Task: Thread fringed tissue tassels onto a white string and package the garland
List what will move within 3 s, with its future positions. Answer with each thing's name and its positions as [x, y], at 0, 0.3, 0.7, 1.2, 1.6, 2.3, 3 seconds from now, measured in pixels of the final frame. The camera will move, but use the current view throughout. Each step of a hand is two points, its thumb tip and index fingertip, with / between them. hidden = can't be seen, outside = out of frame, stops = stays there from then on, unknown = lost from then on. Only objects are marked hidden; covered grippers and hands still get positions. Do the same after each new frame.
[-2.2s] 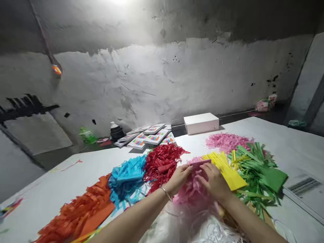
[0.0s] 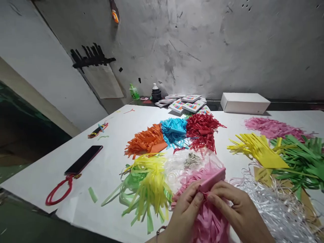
stack of pink fringed tissue: [205, 199] [209, 205] [209, 207] [211, 210] [212, 210] [214, 209] [221, 211]
left hand: [204, 193]/[209, 182] [208, 194]/[215, 189] [205, 197]/[210, 188] [204, 198]/[210, 190] [207, 200]/[213, 193] [213, 201]/[218, 209] [213, 206]/[224, 205]
right hand: [209, 197]/[209, 207] [214, 201]/[217, 205] [219, 202]/[219, 206] [222, 200]/[219, 205] [221, 201]/[218, 204] [224, 205]/[218, 200] [229, 202]/[222, 204]

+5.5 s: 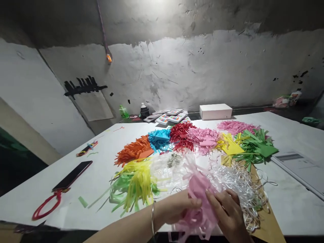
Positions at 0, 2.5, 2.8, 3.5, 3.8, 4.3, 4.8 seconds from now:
single pink fringed tissue sheet: [200, 201] [190, 202] [187, 200] [186, 199] [186, 203] [184, 202] [183, 200]
left hand: [204, 203]/[206, 211] [180, 217]/[186, 213] [181, 218]/[187, 214] [173, 214]/[184, 210] [174, 214]/[183, 210] [175, 203]/[180, 206] [177, 192]/[176, 198]

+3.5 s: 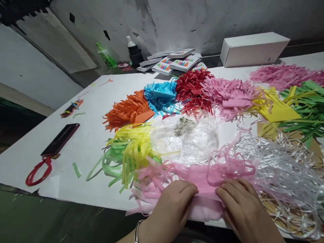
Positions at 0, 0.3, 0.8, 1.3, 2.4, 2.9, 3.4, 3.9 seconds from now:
single pink fringed tissue sheet: [205, 186] [203, 188] [201, 187] [198, 184] [196, 187] [194, 196] [196, 195] [193, 196]
left hand: [185, 201]/[201, 198] [186, 199]/[199, 197] [187, 187]/[194, 190] [188, 169]/[187, 176] [182, 178]/[183, 182] [186, 185]/[193, 187] [184, 185]/[186, 190] [185, 185]/[189, 189]
right hand: [219, 201]/[209, 194] [236, 182]/[241, 169] [215, 189]/[207, 187] [215, 181]/[205, 173] [211, 178]/[209, 178] [202, 189]/[195, 189] [215, 190]/[209, 190] [204, 191]/[197, 194]

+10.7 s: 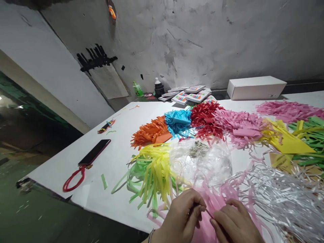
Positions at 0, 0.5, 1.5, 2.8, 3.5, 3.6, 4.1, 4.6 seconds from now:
single pink fringed tissue sheet: [209, 213] [215, 210] [224, 206] [220, 206] [224, 207] [224, 207] [217, 210] [214, 215]
left hand: [198, 202]/[201, 210] [164, 187]/[163, 179] [192, 205]/[192, 192] [206, 198]/[204, 204] [208, 198]/[206, 203] [208, 197]/[206, 203] [211, 213]/[216, 220] [200, 206]/[203, 214]

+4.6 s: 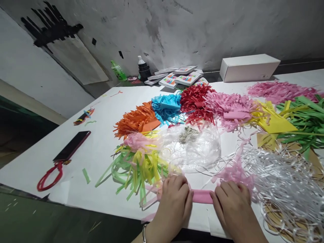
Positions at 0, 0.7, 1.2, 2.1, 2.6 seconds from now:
single pink fringed tissue sheet: [201, 196] [199, 201] [205, 204] [200, 204] [205, 207]
left hand: [188, 190]/[190, 197] [195, 197]/[199, 203] [193, 198]/[194, 205] [197, 202]/[198, 206] [196, 201]/[196, 207]
right hand: [215, 191]/[217, 201] [206, 202]/[202, 207] [222, 207]/[217, 209] [208, 208]/[202, 213] [222, 213]/[214, 212]

